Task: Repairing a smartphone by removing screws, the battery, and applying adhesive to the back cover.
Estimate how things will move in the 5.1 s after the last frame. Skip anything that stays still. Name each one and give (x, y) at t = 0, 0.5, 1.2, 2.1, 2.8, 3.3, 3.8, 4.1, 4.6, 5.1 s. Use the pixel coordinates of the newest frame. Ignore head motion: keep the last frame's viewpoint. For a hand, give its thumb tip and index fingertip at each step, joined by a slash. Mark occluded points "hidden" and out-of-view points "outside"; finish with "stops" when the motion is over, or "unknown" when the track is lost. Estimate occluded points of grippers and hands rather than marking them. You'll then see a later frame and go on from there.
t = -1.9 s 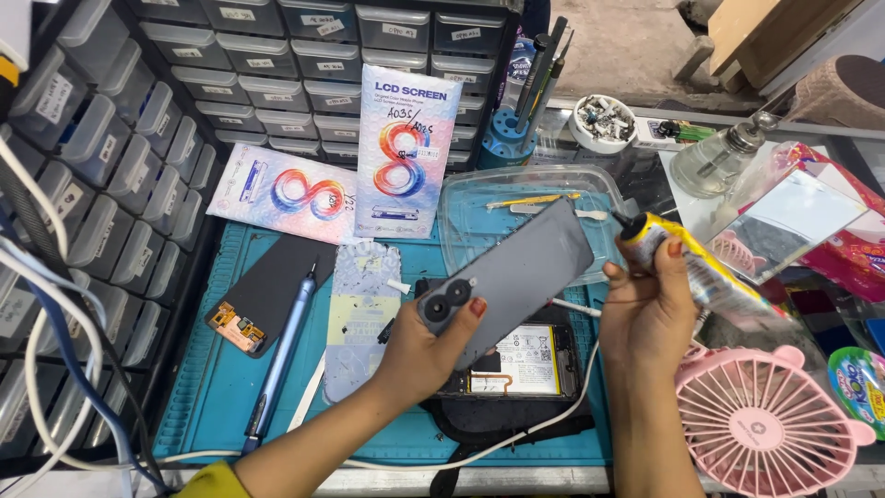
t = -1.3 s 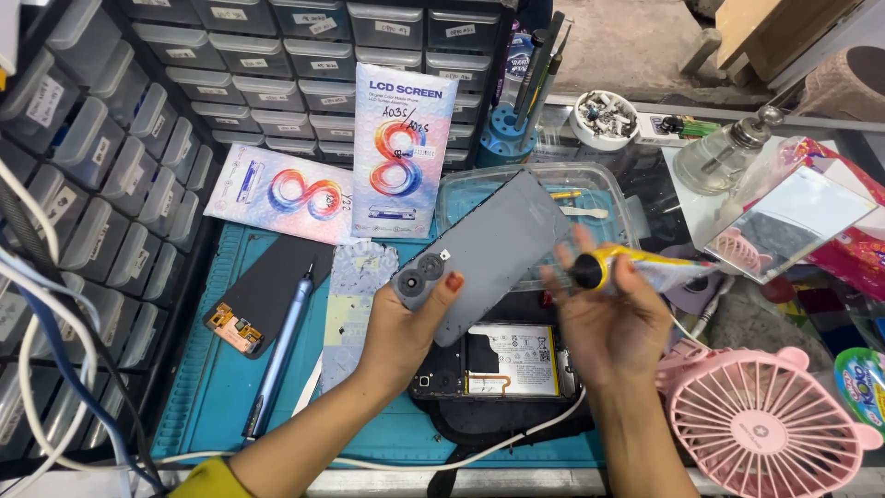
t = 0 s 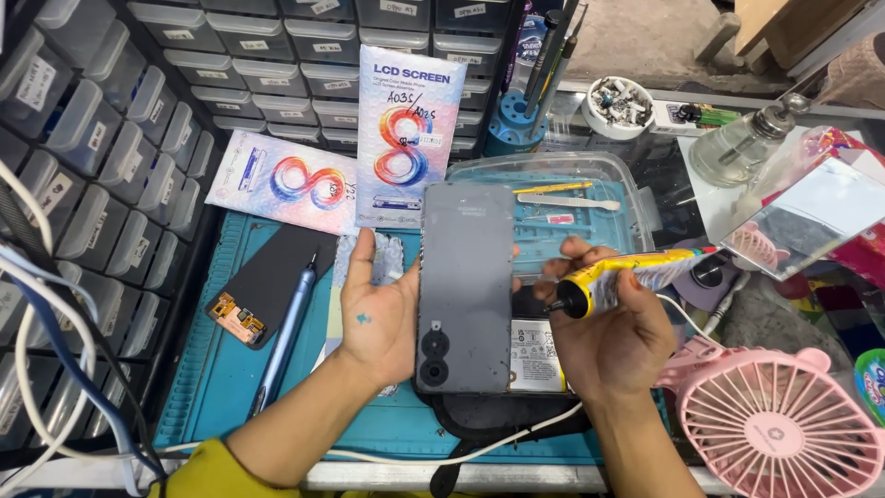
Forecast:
gray phone back cover: (466, 288) (353, 232) (332, 230) (333, 230) (331, 229) (331, 230) (333, 231) stops
yellow adhesive tube: (629, 278) (542, 343) (512, 351) (523, 344) (543, 327) (561, 315) (560, 315) (563, 313) (566, 311) (571, 310)
left hand: (366, 230)/(458, 224) (285, 230)/(367, 170) (270, 244)/(353, 172) (271, 245)/(347, 173) (271, 250)/(346, 173) (269, 249)/(345, 172) (273, 250)/(347, 172) (271, 250)/(347, 172) (272, 250)/(349, 173) (277, 248)/(359, 177)
right hand: (622, 277)/(590, 263) (492, 345)/(494, 323) (465, 350)/(469, 328) (473, 342)/(479, 322) (488, 321)/(500, 310) (508, 303)/(522, 299) (506, 305)/(520, 300) (510, 302)/(523, 297) (513, 300)/(526, 294) (519, 294)/(531, 291)

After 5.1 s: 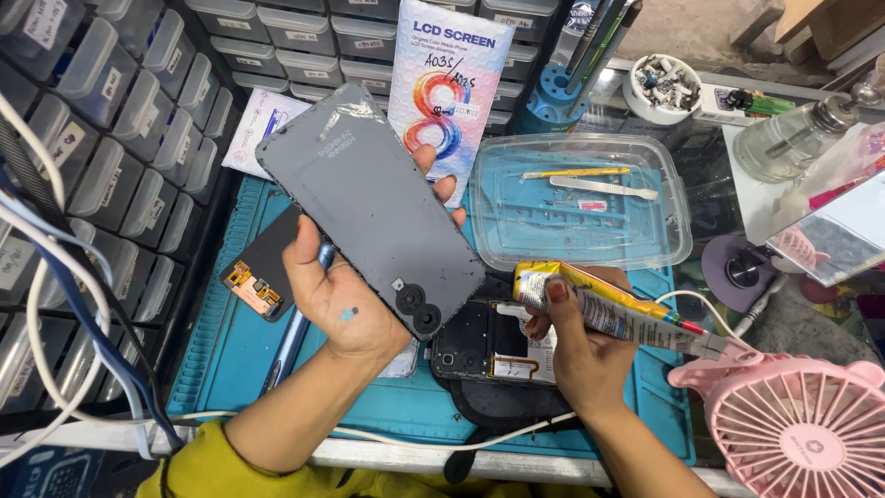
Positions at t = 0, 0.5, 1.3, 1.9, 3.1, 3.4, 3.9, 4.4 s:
gray phone back cover: (371, 210) (382, 215) (427, 231) (444, 250) (450, 253) (450, 255) (455, 260) (460, 263)
yellow adhesive tube: (611, 306) (614, 304) (676, 315) (585, 345) (593, 337) (598, 333) (609, 325) (622, 320)
left hand: (305, 222)/(395, 148) (317, 224)/(407, 152) (384, 176)/(479, 183) (412, 184)/(488, 197) (419, 188)/(492, 195) (420, 188)/(494, 199) (428, 194)/(503, 205) (434, 199)/(511, 224)
right hand: (555, 286)/(566, 283) (557, 286)/(569, 283) (603, 316)/(610, 299) (527, 335)/(528, 317) (539, 323)/(543, 313) (544, 318)/(549, 311) (558, 311)/(564, 299) (570, 307)/(582, 295)

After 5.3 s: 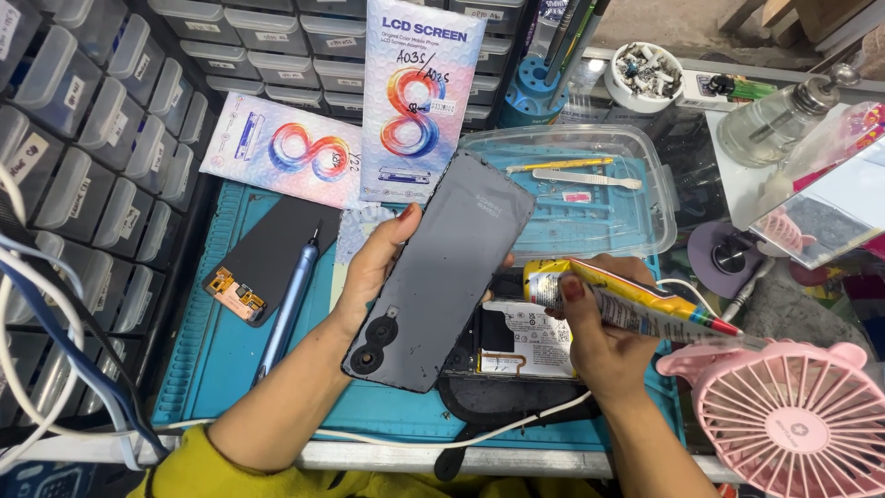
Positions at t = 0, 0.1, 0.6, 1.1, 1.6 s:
yellow adhesive tube: (625, 300) (627, 300) (645, 293) (664, 286) (679, 283)
left hand: (416, 207)/(493, 227) (418, 208)/(493, 232) (433, 211)/(482, 233) (443, 214)/(491, 238) (432, 224)/(502, 239)
right hand: (572, 283)/(584, 277) (573, 283)/(585, 276) (592, 265)/(603, 268) (603, 259)/(613, 268) (626, 256)/(640, 256)

